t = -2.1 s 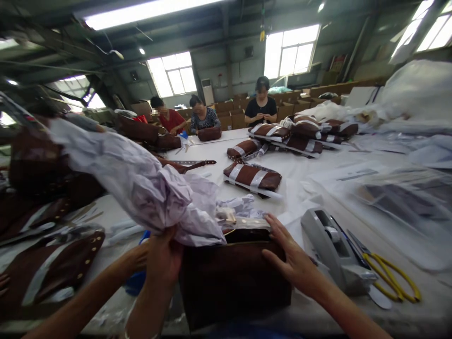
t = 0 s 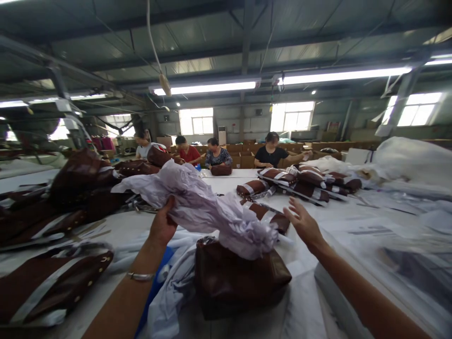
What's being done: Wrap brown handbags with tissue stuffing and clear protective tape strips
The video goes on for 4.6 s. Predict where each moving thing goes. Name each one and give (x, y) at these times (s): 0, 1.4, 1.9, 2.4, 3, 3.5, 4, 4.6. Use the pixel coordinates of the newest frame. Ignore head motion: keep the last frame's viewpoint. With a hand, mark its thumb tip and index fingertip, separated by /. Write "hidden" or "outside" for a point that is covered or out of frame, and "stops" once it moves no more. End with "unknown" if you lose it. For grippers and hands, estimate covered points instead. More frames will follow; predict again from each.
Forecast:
crumpled white tissue sheet: (198, 205) (202, 213) (185, 247) (200, 235) (209, 277) (231, 275) (240, 277) (241, 255)
right hand: (280, 209)/(283, 199) (317, 194)/(316, 193) (256, 245)/(247, 212) (257, 224)/(249, 222) (252, 238)/(251, 219) (286, 249)/(276, 226) (275, 254)/(273, 256) (354, 216)/(345, 218)

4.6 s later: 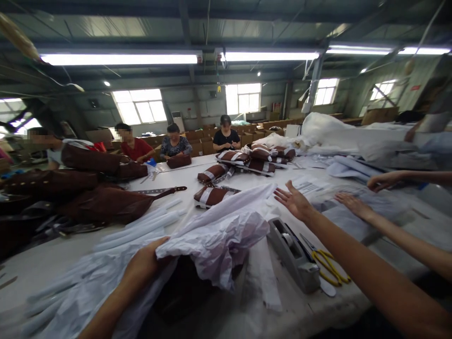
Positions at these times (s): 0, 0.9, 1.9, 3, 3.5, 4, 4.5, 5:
crumpled white tissue sheet: (201, 245) (201, 236) (195, 227) (195, 232) (203, 257) (195, 267) (196, 264) (217, 252)
left hand: (172, 252)/(174, 241) (154, 250)/(156, 236) unknown
right hand: (286, 182)/(282, 184) (274, 215)/(270, 206) (266, 211)/(265, 209) (265, 210)/(259, 202) (236, 191)/(230, 184) (225, 216)/(229, 214) (196, 303)/(166, 259) (189, 274)/(188, 275)

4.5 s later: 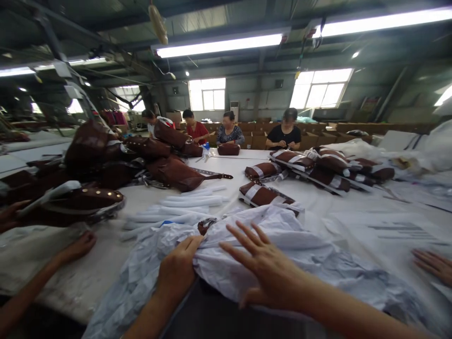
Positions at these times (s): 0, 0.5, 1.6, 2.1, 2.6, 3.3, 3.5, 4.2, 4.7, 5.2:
crumpled white tissue sheet: (244, 259) (266, 258) (275, 277) (301, 308) outside outside outside outside outside outside
left hand: (193, 254)/(205, 238) (214, 300)/(220, 248) (275, 265)/(263, 234) outside outside outside (157, 316)/(129, 317) outside/(143, 334) outside outside
right hand: (241, 299)/(222, 242) (233, 263)/(231, 263) (326, 273)/(310, 262) (333, 286)/(341, 263) outside/(283, 324) outside outside outside outside outside

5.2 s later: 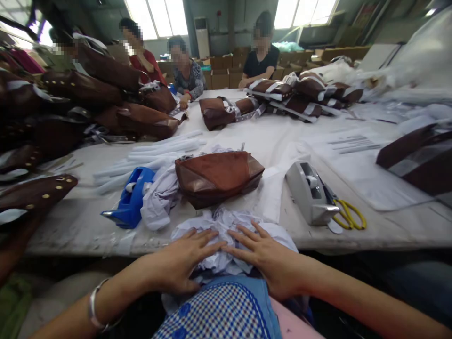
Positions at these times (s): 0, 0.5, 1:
crumpled white tissue sheet: (226, 245) (225, 243) (212, 230)
left hand: (194, 289)/(225, 244) (198, 247)/(221, 228) (201, 233)/(211, 222)
right hand: (256, 288)/(224, 245) (250, 241)/(223, 215) (231, 243)/(205, 215)

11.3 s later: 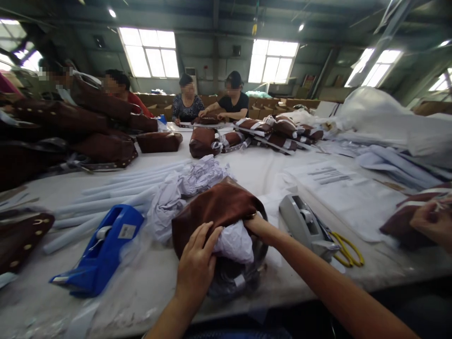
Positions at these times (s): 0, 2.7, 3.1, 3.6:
brown leather handbag: (219, 226) (205, 241) (206, 239) (199, 252)
left hand: (207, 251)/(220, 227) (202, 241)/(202, 222) (197, 248)/(198, 226) (171, 197)/(161, 182)

